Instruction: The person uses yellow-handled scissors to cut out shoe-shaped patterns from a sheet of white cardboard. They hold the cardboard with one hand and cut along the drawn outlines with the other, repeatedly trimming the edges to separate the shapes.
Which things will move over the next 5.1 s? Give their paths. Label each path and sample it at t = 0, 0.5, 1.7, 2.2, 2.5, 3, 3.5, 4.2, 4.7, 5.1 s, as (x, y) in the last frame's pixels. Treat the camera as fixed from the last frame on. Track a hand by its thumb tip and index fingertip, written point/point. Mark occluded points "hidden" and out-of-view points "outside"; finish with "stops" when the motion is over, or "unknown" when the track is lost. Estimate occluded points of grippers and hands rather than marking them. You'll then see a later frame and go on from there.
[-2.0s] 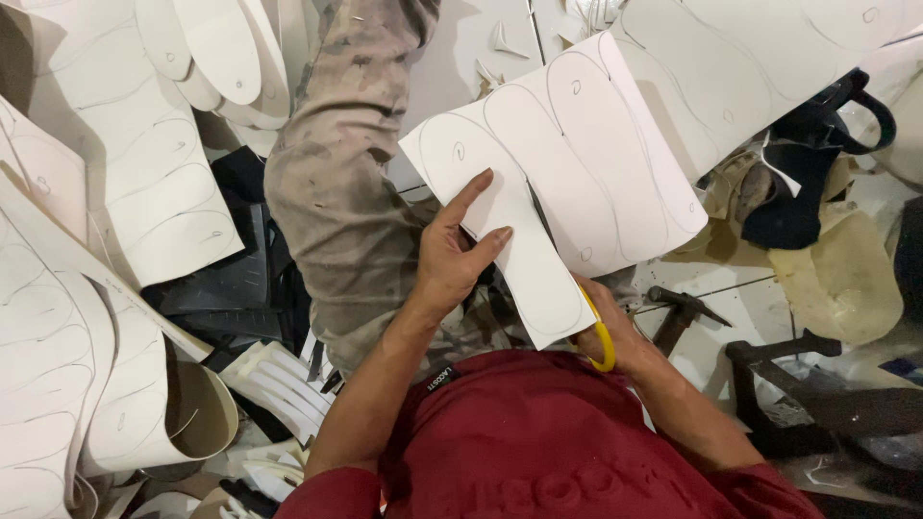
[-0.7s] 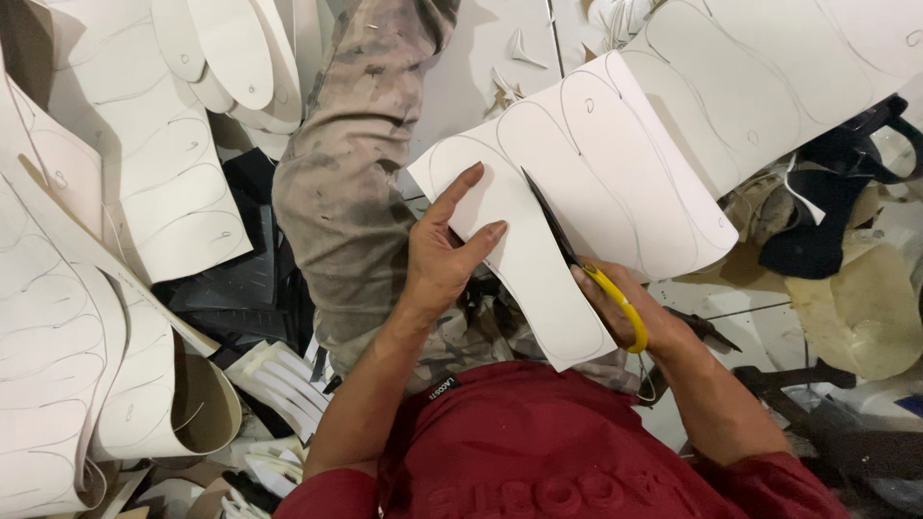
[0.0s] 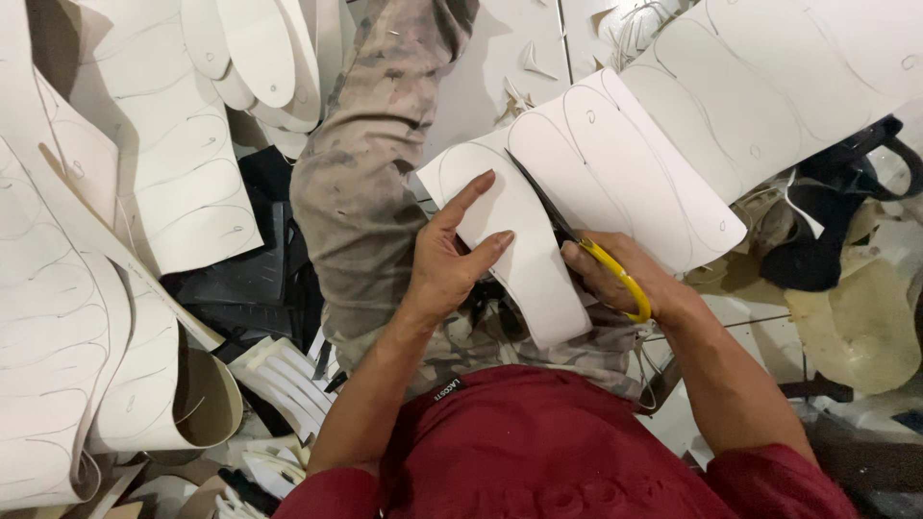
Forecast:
yellow-handled scissors: (577, 242) (534, 251) (533, 282) (535, 275) (542, 274) (555, 275) (521, 288) (527, 285) stops
white cardboard insole cutout: (512, 238) (460, 256) (432, 287) (447, 302) (441, 305) (431, 308) (442, 305) (441, 287) (438, 289) (450, 298)
long white cardboard sheet with insole outlines: (689, 133) (662, 156) stops
left hand: (507, 232)/(481, 171) (461, 240)/(448, 198) (439, 276)/(411, 215) (460, 295)/(451, 237) (456, 302)/(450, 242) (448, 305)/(453, 249) (443, 272)/(423, 218) (446, 266)/(422, 220) (446, 270)/(423, 222) (461, 281)/(448, 233)
right hand: (568, 249)/(587, 273) (525, 258)/(534, 280) (528, 297)/(532, 304) (524, 297)/(516, 291) (533, 292)/(536, 296) (546, 288)/(557, 292) (517, 312)/(499, 303) (524, 299)/(516, 314) (532, 301)/(529, 308) (519, 310)/(507, 283)

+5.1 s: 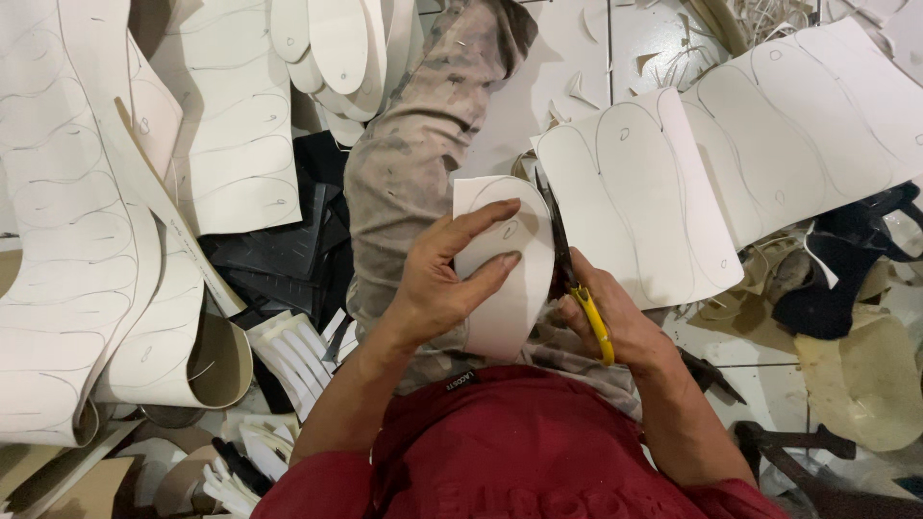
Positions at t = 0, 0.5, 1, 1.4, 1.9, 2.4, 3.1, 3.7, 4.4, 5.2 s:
yellow-handled scissors: (570, 274) (574, 278) (584, 281) (591, 283) (609, 254) (556, 266) (545, 268) (550, 259) (555, 266) (559, 274)
white cardboard insole cutout: (503, 270) (506, 272) (502, 273) (501, 275) (438, 219) (411, 166) (453, 167) (464, 175) (449, 161) (429, 144)
left hand: (514, 257)/(512, 208) (515, 261)/(516, 213) (511, 262)/(517, 217) (509, 267)/(517, 221) (432, 198)/(370, 137) (446, 213)/(408, 165) (538, 218)/(521, 180) (539, 221)/(520, 180) (522, 219)/(506, 175) (488, 215)/(470, 167)
right hand: (556, 299)/(545, 277) (567, 289)/(559, 298) (576, 297)/(578, 301) (581, 293)/(591, 303) (599, 268)/(604, 283) (545, 284)/(543, 300) (533, 283)/(514, 232) (540, 274)/(514, 255) (541, 278)/(540, 288) (556, 290)/(551, 300)

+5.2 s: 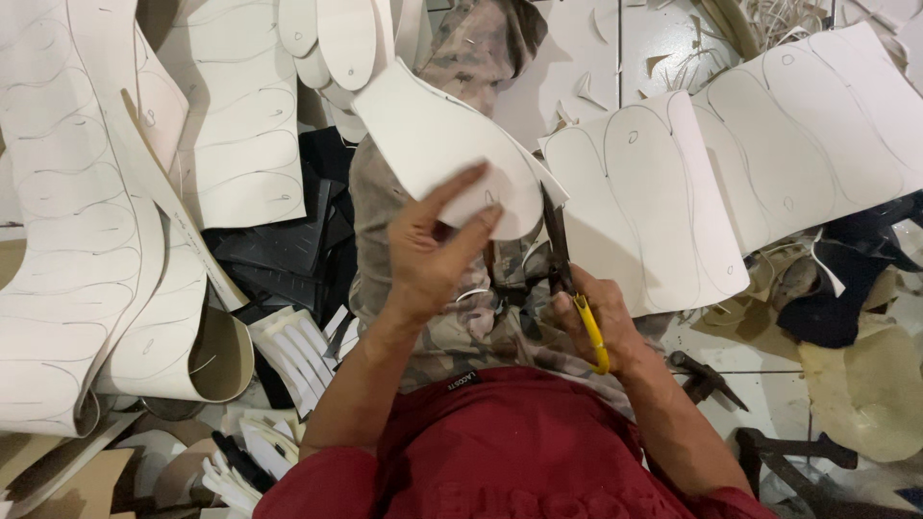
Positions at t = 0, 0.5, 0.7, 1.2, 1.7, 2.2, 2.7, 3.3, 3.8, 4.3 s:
yellow-handled scissors: (565, 277) (566, 274) (568, 274) (567, 275) (572, 276) (562, 286) (562, 281) (568, 294) (583, 303) (584, 326)
white cardboard insole cutout: (440, 144) (437, 133) (431, 127) (445, 133) (462, 145) (480, 171) (482, 160) (489, 186) (507, 214) (501, 222)
left hand: (497, 217)/(481, 168) (510, 223)/(486, 169) (506, 222)/(485, 166) (504, 238)/(492, 179) (504, 243)/(501, 185) (494, 229)/(484, 175) (500, 236)/(493, 183) (499, 223)/(487, 150) (515, 238)/(499, 167) (487, 198)/(472, 137)
right hand: (562, 293)/(557, 303) (561, 289)/(547, 294) (559, 289)/(552, 300) (556, 293)/(551, 297) (569, 290)/(563, 303) (545, 299)/(533, 294) (551, 294)/(550, 301) (548, 315)/(530, 301) (560, 293)/(547, 300) (550, 337)/(548, 321)

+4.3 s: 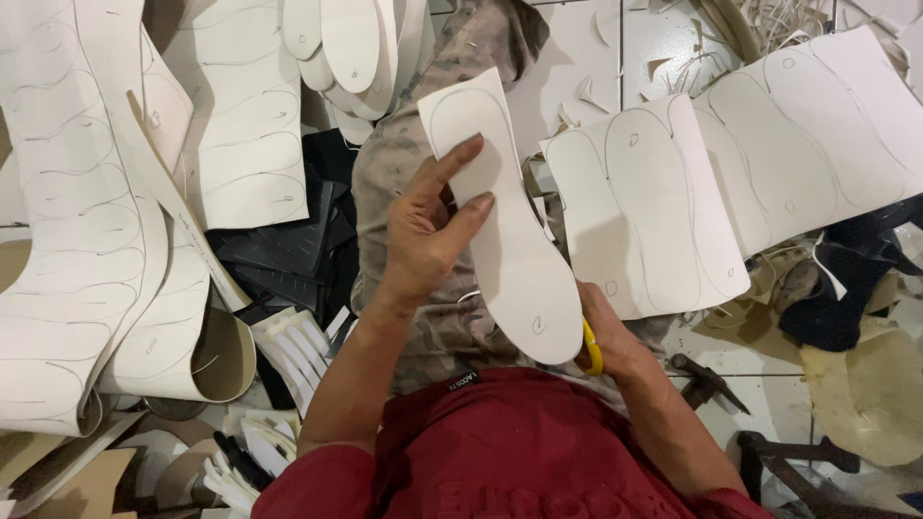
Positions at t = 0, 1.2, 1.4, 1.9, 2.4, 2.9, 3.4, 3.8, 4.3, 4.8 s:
yellow-handled scissors: (586, 326) (582, 277) (572, 272) (575, 261) (576, 264) (582, 263) (585, 271) (592, 280) (596, 286) (583, 288)
white cardboard insole cutout: (502, 221) (541, 267) (531, 262) (534, 278) (522, 277) (515, 277) (483, 286) (466, 288) (448, 292) (449, 305)
left hand: (488, 197)/(473, 136) (528, 249)/(520, 189) (523, 235)/(516, 180) (532, 244)/(525, 192) (529, 246)/(527, 194) (526, 251)/(536, 203) (505, 257)/(526, 218) (489, 262)/(517, 220) (476, 269)/(513, 235) (487, 283)/(527, 265)
right hand: (551, 336)/(549, 321) (541, 281)/(542, 282) (557, 283)/(553, 285) (564, 276)/(543, 245) (554, 282)/(537, 251) (576, 279)/(561, 283) (578, 289)/(580, 294) (584, 297)/(594, 301) (588, 306)/(607, 313) (575, 307)/(595, 314)

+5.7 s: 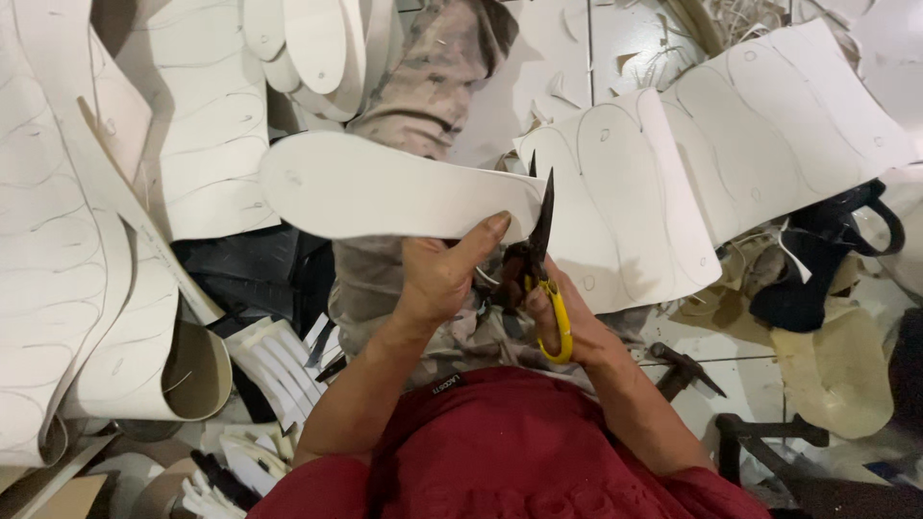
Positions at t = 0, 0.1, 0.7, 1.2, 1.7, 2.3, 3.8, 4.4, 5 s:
yellow-handled scissors: (537, 265) (541, 261) (548, 259) (552, 270) (539, 267) (546, 268) (543, 268) (627, 228) (645, 219)
white cardboard insole cutout: (401, 192) (400, 197) (394, 197) (377, 167) (398, 118) (422, 128) (436, 125) (438, 129) (321, 23)
left hand: (505, 236)/(480, 185) (511, 231)/(490, 188) (512, 225)/(497, 194) (497, 233)/(484, 191) (474, 215)/(339, 174) (477, 221)/(437, 164) (471, 226)/(446, 157) (438, 200)/(431, 161) (363, 145)/(348, 124)
right hand: (535, 280)/(503, 251) (536, 281)/(505, 249) (541, 271)/(524, 284) (543, 280)/(538, 291) (532, 289)/(524, 300) (542, 281)/(530, 295) (542, 286)/(538, 299) (606, 239)/(602, 260) (658, 225)/(612, 247)

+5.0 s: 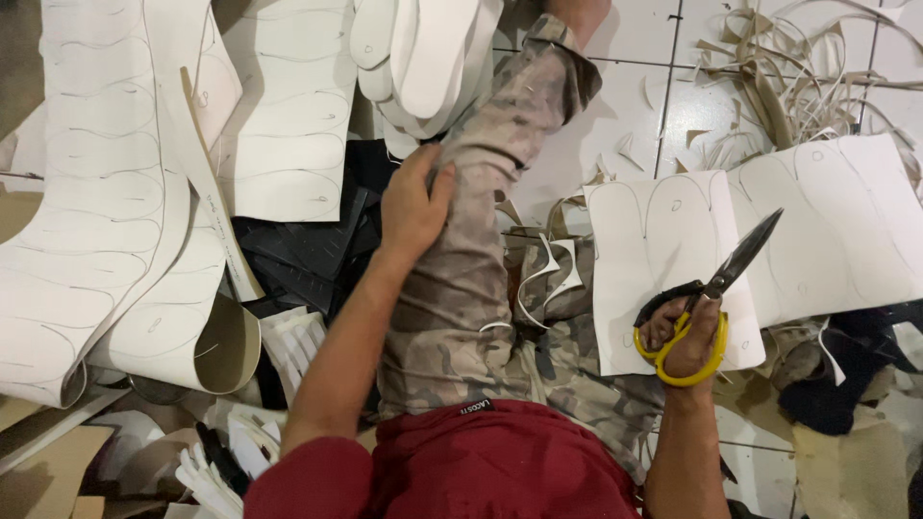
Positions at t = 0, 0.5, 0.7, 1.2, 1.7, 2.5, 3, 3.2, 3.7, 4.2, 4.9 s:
yellow-handled scissors: (707, 293) (712, 297) (720, 320) (704, 392) (602, 387) (589, 353) (588, 342) (588, 342) (579, 353) (575, 338) (575, 338)
long white cardboard sheet with insole outlines: (750, 252) (750, 252) (750, 252) (788, 266) (730, 175) (679, 190) (673, 199) (671, 202) (663, 207) stops
left hand: (452, 168)/(441, 145) (527, 263)/(526, 212) (592, 315)/(599, 276) (680, 323)/(714, 284) (575, 222)/(570, 139) (562, 242)/(543, 162) (559, 268)/(542, 188) (559, 267)/(541, 190) (528, 238)/(520, 172) (526, 265)/(524, 194) (519, 262)/(519, 187)
right hand: (720, 301)/(667, 312) (715, 301)/(671, 310) (719, 327)/(674, 332) (684, 392)/(655, 400) (600, 412)/(575, 405) (583, 367)/(570, 391) (584, 357)/(558, 348) (587, 356)/(562, 377) (580, 372)/(576, 394) (585, 338)/(559, 368) (579, 349)/(576, 375)

